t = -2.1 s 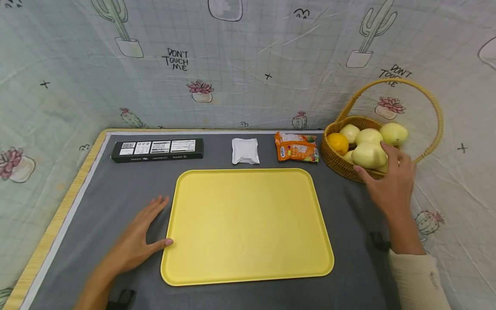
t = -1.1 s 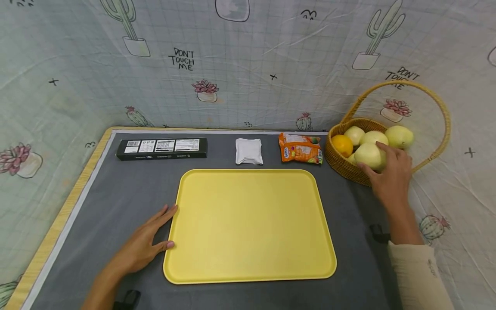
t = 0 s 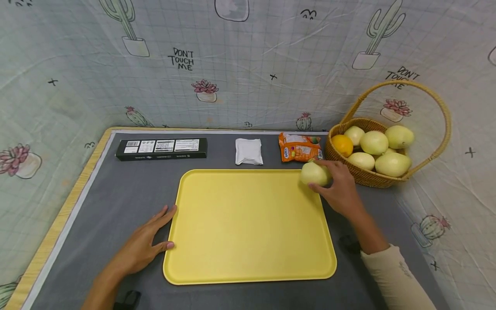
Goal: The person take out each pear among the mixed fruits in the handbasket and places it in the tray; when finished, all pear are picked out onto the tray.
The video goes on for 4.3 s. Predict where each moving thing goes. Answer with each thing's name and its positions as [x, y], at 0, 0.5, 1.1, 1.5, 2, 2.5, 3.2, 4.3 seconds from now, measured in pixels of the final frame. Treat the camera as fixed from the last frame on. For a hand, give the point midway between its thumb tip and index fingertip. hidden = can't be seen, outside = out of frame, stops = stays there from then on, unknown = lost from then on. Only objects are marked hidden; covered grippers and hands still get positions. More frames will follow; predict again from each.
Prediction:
round green pear: [315, 175] [307, 179] stops
right hand: [311, 174] [303, 178] [297, 177] [301, 175] [333, 154] [372, 151] [375, 141] [370, 137]

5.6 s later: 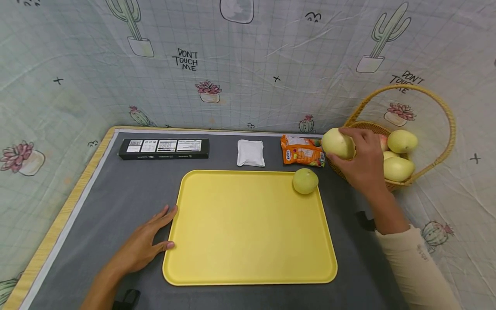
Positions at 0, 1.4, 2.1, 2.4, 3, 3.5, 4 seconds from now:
pale yellow-green pear: [337, 144] [268, 179] stops
right hand: [334, 143] [264, 181] [264, 181] [265, 182] [280, 170] [326, 147] [371, 131]

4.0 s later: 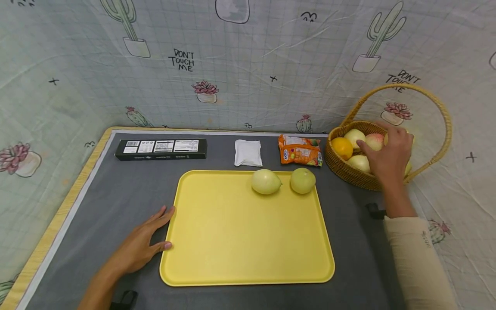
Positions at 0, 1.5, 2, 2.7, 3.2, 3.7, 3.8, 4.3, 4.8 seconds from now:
pale yellow-green pear: hidden [398, 138] [396, 137] [368, 134] [326, 137] [284, 152] [273, 157] [240, 170] [226, 181]
right hand: [367, 130] [396, 134] [394, 132] [364, 130] [323, 136] [279, 153] [268, 158] [235, 173] [220, 182]

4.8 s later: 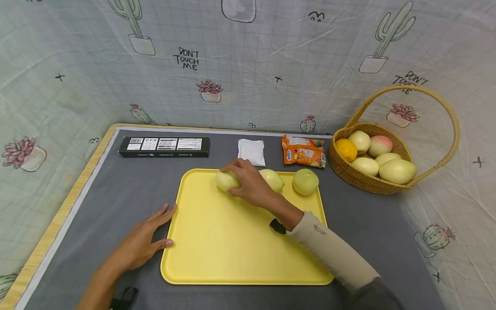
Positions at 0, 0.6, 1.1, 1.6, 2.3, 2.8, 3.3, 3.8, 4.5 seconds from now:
right hand: [222, 181] [222, 181] [227, 179] [250, 167] [330, 154] [380, 157] [384, 162] [386, 166] [388, 169]

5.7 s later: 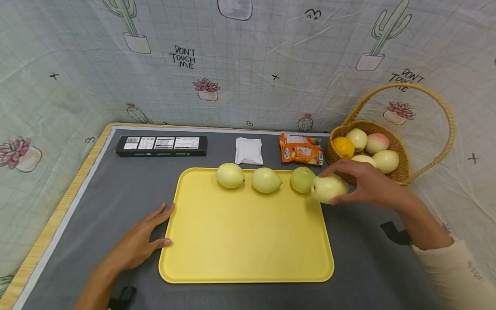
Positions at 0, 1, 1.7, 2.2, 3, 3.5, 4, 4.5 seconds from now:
large pale yellow-green pear: [329, 189] [302, 210] [300, 207] stops
right hand: [325, 191] [298, 213] [304, 208] [327, 183] [363, 158] [356, 157] [358, 157] [368, 149]

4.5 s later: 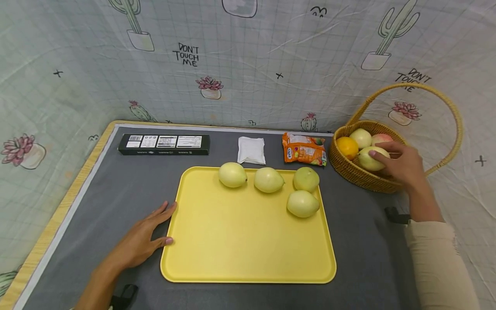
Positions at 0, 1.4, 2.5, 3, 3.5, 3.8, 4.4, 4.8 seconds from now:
oval pale yellow pear: [373, 158] [312, 179] [269, 202] [262, 207] [262, 204] [258, 202] stops
right hand: [372, 150] [312, 171] [260, 200] [253, 208] [263, 196] [284, 178] [348, 147] [374, 144]

